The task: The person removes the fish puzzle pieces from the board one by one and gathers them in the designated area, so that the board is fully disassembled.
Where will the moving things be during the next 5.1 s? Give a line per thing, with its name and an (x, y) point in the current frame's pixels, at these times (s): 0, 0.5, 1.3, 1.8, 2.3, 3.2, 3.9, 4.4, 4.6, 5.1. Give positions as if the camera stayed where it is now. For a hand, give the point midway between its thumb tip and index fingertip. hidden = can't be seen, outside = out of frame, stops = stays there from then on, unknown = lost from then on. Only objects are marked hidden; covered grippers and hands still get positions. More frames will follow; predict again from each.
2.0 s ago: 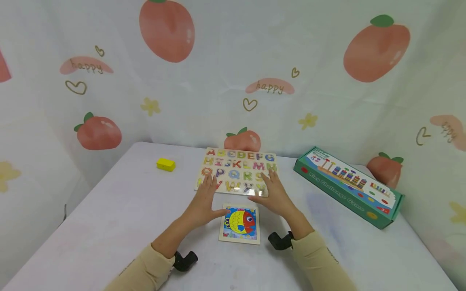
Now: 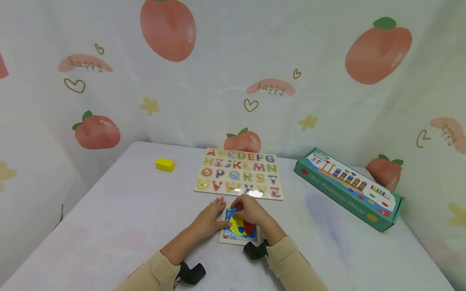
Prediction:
blue corner jigsaw piece: (230, 213) (230, 214) (231, 213) (241, 211) (261, 211) (270, 213) stops
right hand: (229, 214) (228, 214) (229, 211) (241, 207) (260, 205) (269, 211) (253, 211) (238, 215) stops

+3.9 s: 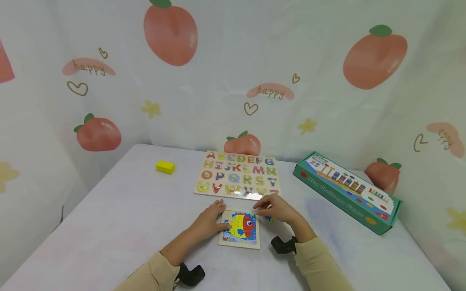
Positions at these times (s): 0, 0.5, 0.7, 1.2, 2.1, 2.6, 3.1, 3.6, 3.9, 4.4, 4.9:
yellow fish-back jigsaw piece: (240, 217) (240, 217) (240, 217) (238, 217) (239, 215) (248, 214) (265, 215) (277, 216) (283, 216) stops
right hand: (253, 213) (237, 216) (237, 218) (237, 219) (239, 213) (249, 211) (266, 212) (278, 213) (283, 214) stops

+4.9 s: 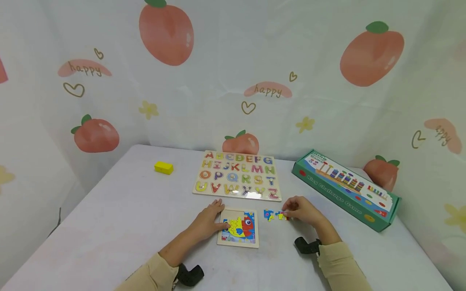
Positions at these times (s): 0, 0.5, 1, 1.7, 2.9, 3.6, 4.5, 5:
blue and red corner jigsaw piece: (249, 217) (249, 217) (249, 217) (249, 217) (249, 217) (252, 216) (272, 215) (286, 213)
right hand: (281, 214) (278, 211) (260, 212) (246, 215) (246, 219) (251, 213) (271, 211) (283, 210)

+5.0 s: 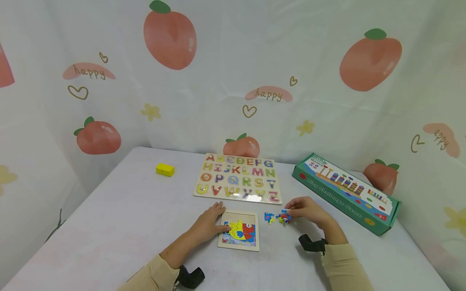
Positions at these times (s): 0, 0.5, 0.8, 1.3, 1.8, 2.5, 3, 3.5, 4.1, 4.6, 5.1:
blue and red corner jigsaw piece: (286, 215) (295, 217) (298, 217) stops
right hand: (283, 213) (292, 213) (295, 215) (296, 216) (296, 217) (295, 216) (273, 213) (244, 216) (231, 226) stops

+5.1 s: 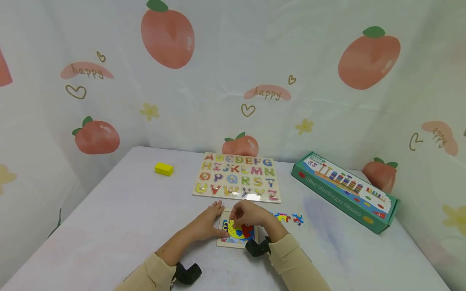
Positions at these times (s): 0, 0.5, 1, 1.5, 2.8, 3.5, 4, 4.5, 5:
fish-tail jigsaw piece: (228, 225) (228, 225) (228, 222) (232, 222) (268, 229) stops
right hand: (230, 225) (228, 225) (227, 222) (231, 220) (270, 227) (270, 230) (271, 230) (272, 231) (264, 226)

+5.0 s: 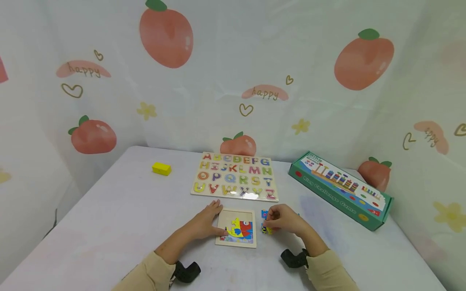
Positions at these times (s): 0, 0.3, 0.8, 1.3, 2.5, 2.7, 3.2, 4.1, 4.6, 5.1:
yellow fish-body jigsaw piece: (236, 226) (236, 226) (236, 226) (236, 225) (239, 221) (244, 220) (263, 224) (282, 228) stops
right hand: (263, 225) (246, 223) (234, 225) (235, 225) (237, 218) (242, 218) (264, 222) (282, 225) stops

